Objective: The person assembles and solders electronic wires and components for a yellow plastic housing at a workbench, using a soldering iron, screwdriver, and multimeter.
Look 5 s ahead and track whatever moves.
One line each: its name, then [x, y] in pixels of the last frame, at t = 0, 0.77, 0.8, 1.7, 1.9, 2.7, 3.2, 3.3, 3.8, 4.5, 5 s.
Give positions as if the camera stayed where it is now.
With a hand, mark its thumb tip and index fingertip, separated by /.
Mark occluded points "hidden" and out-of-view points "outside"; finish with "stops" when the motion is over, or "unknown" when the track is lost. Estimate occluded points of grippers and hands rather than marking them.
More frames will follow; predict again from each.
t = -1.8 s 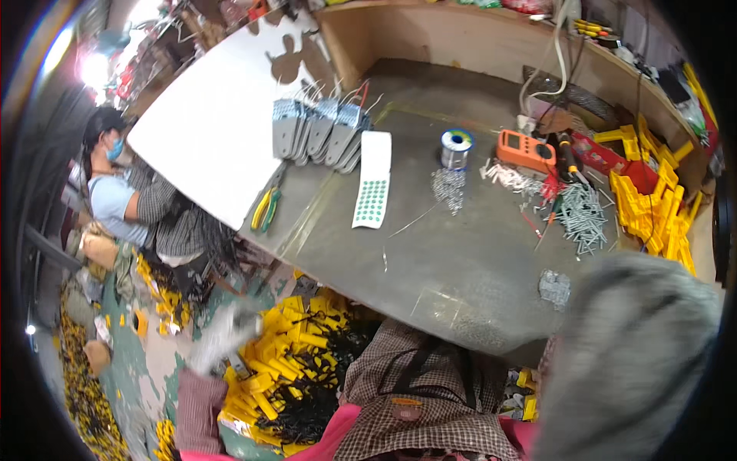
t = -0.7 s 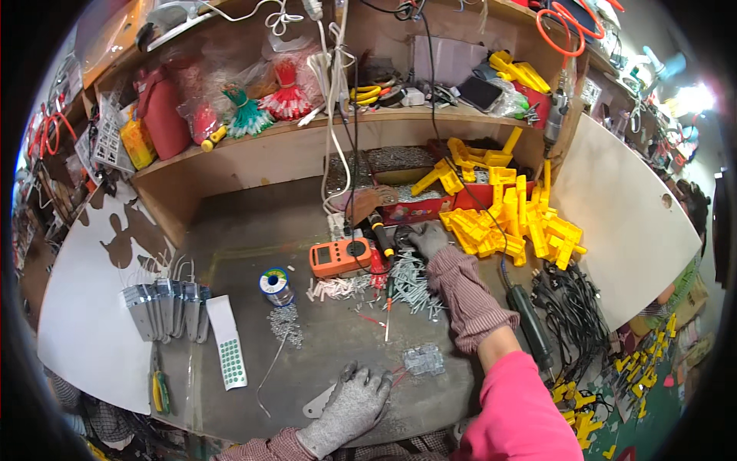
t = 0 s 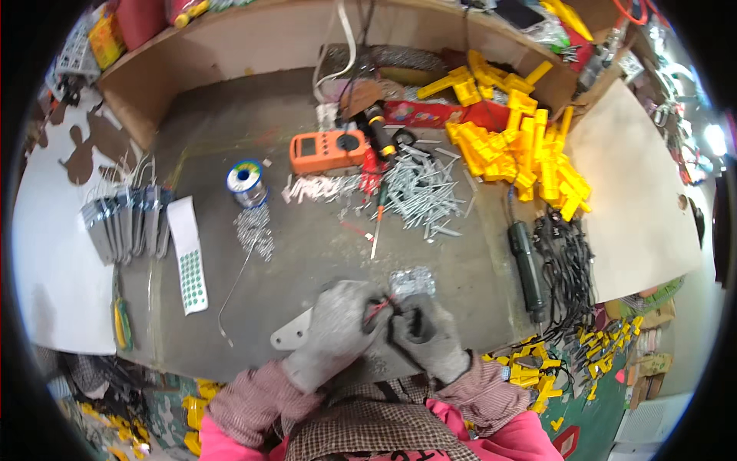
metal heating plate with red wires: [304, 330] [275, 329] [274, 328] [310, 333] [310, 333] [301, 330] [296, 329] [295, 328] [298, 328] [309, 332] [305, 333]
yellow plastic housing: hidden [517, 226] [471, 265] [409, 321] [409, 321] [406, 329] [420, 298] [382, 302] [354, 301] [374, 305] [366, 305]
dark green electric screwdriver: [525, 267] [525, 267] [525, 267] [525, 267] [525, 267] [525, 267] [525, 267] [525, 267] [525, 267] [557, 246] [477, 279]
black spacer ring: [397, 317] [327, 339] [326, 339] [332, 327] [332, 327] [331, 327] [331, 327] [333, 322] hidden hidden hidden
long silver screw: hidden hidden hidden [473, 259] [435, 320] [409, 324] [391, 327] [352, 328] hidden hidden hidden
left hand: [389, 316]/[385, 296] [341, 346]/[335, 312] [339, 345]/[332, 310] [410, 209]/[414, 202] [407, 207]/[415, 194] [387, 326]/[402, 303] [339, 340]/[323, 278] [345, 343]/[330, 286] [350, 350]/[333, 304] [357, 350]/[345, 307] [354, 349]/[339, 306]
right hand: [397, 323]/[401, 306] [504, 188]/[506, 176] [468, 219]/[470, 208] [481, 262]/[483, 255] [451, 324]/[445, 314] [430, 338]/[420, 331] [432, 338]/[434, 311] [405, 328]/[409, 299] [378, 327]/[372, 288] [570, 250]/[557, 217] [519, 265]/[507, 245]

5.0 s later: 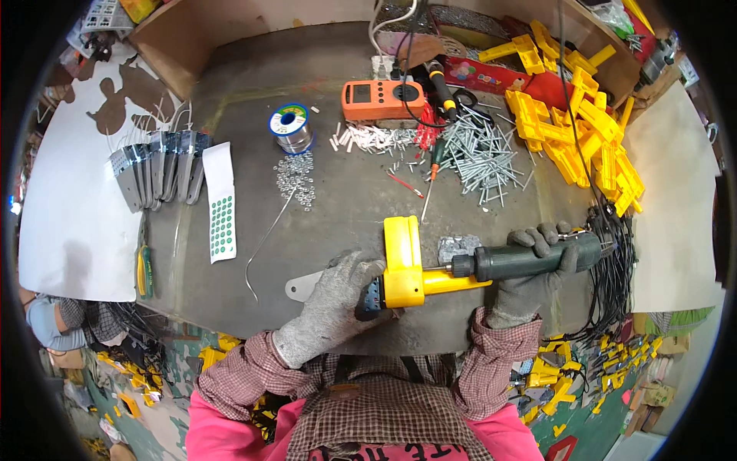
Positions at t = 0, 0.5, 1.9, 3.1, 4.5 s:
dark green electric screwdriver: [530, 258] [522, 257] [518, 261] [524, 285] [514, 282]
left hand: [390, 315]/[382, 265] [309, 194]/[301, 182] [362, 296]/[365, 276] [312, 213]/[318, 202] [363, 316]/[362, 300]
right hand: [575, 250]/[566, 227] [568, 251]/[554, 211] [577, 252]/[564, 234] [581, 285]/[573, 247] [578, 280]/[569, 244]

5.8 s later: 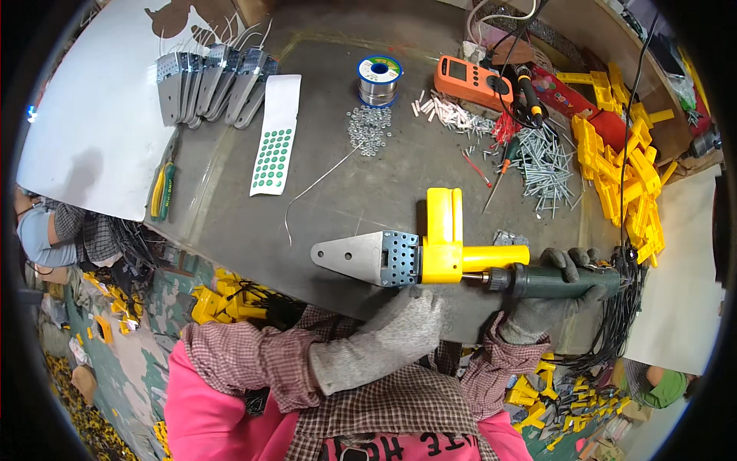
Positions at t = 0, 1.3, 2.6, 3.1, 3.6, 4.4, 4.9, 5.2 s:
metal heating plate with red wires: [371, 257] [350, 254] [405, 238] [405, 238] [404, 248] [398, 267] stops
yellow plastic housing: [448, 243] [428, 251] [458, 269] [458, 269] [453, 272] [447, 288] stops
dark green electric screwdriver: [553, 281] [544, 293] [602, 262] stops
black power cord: hidden hidden hidden [613, 289] [597, 237] [576, 210] stops
left hand: [412, 335]/[410, 326] [383, 295]/[387, 282] [401, 128]/[407, 120] [405, 187]/[411, 182] [385, 221]/[390, 219] [445, 216]/[453, 202] [450, 194]/[453, 184] [450, 197]/[454, 196]
right hand: [601, 290]/[596, 263] [596, 302]/[578, 277] [506, 283]/[503, 257] [605, 317]/[609, 317] [597, 240]/[608, 222] [488, 216]/[490, 211] [481, 223]/[486, 216] [477, 224]/[483, 217]

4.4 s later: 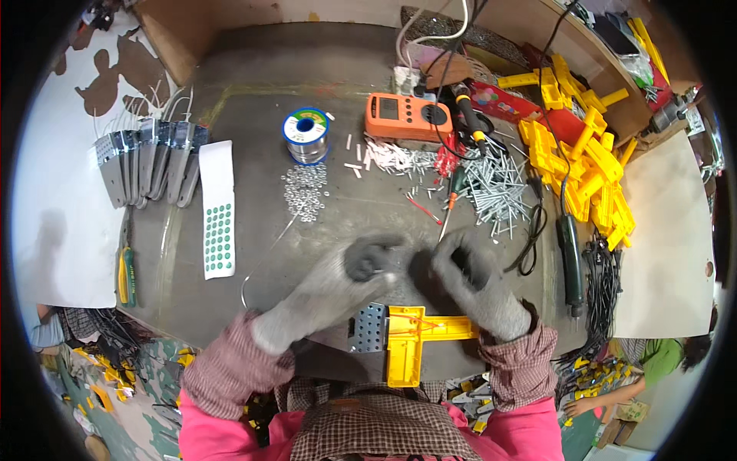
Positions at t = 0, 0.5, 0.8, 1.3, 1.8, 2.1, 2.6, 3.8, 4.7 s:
black power cord: [531, 236] [535, 229] [534, 229] [536, 231] [536, 233] [538, 231] [543, 245] stops
small white insulating sleeve: hidden hidden [395, 252] [399, 258] [404, 264] [410, 265] [418, 266] hidden [432, 262]
left hand: [393, 274]/[400, 256] [393, 253]/[397, 238] [395, 255]/[400, 248] [391, 272]/[402, 255] [404, 273]/[409, 263] [403, 275]/[408, 256] [355, 184]/[352, 167] [403, 281]/[410, 273] [416, 254]/[416, 256]
right hand: [438, 262]/[440, 256] [432, 268]/[438, 260] [428, 272]/[434, 264] [422, 274]/[426, 269] [425, 274]/[426, 263] [426, 272]/[420, 249] [441, 260]/[437, 258] [429, 286]/[418, 261] [432, 285]/[423, 262]

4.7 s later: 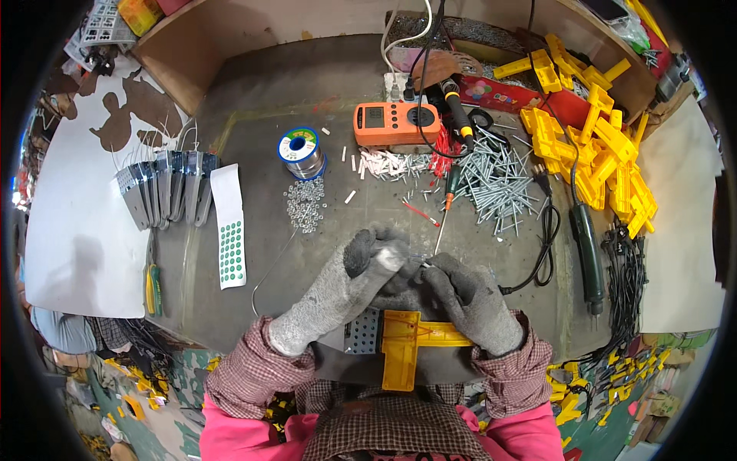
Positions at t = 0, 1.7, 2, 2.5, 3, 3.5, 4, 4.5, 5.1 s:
yellow plastic housing: [405, 341] [405, 341] [405, 341] [414, 337] [421, 332] [412, 344] stops
black power cord: [546, 240] [557, 256] [554, 261] [550, 266] [547, 264] [541, 266] [535, 268] [534, 268] [525, 273]
small red indicator light with leads: [420, 213] hidden [443, 262] [432, 284] [422, 303] [431, 300] [427, 299] [429, 299] hidden
left hand: [402, 259]/[407, 260] [415, 295]/[447, 278] [436, 275]/[433, 266] [402, 342]/[401, 329] [407, 350]/[406, 334] [414, 311]/[413, 298] [421, 311]/[419, 293] [425, 310]/[421, 292] [418, 323]/[422, 293]
right hand: [427, 288]/[417, 266] [451, 263]/[443, 263] [464, 263]/[457, 244] [439, 322]/[436, 307] [434, 300]/[439, 296] [437, 290]/[440, 298] [439, 286]/[429, 285] [434, 301]/[436, 294] [432, 306]/[432, 302]

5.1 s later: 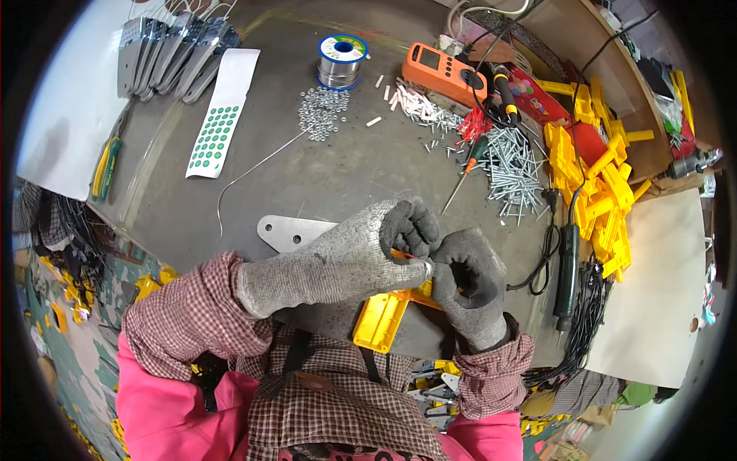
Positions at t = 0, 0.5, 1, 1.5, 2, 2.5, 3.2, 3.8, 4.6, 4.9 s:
yellow plastic housing: [389, 309] [389, 309] [389, 309] [389, 309] [389, 309] [389, 309] [409, 286] [404, 303] stops
small red indicator light with leads: hidden hidden hidden hidden hidden [417, 252] [427, 261] [435, 269] [437, 256] [439, 255]
left hand: [424, 276]/[433, 245] [428, 272]/[446, 237] [426, 296]/[473, 268] [426, 273]/[449, 244] [420, 273]/[446, 242] [373, 260]/[409, 231] [366, 318]/[388, 299] [400, 285]/[412, 267] [418, 283]/[417, 264] [416, 282]/[418, 267]
right hand: [436, 264]/[439, 260] [443, 281]/[453, 279] [431, 293]/[440, 268] [428, 287]/[434, 267] [442, 283]/[440, 263] [436, 258]/[434, 256] [457, 285]/[450, 260] [473, 280]/[471, 257] [438, 284]/[436, 272] [440, 284]/[438, 272]

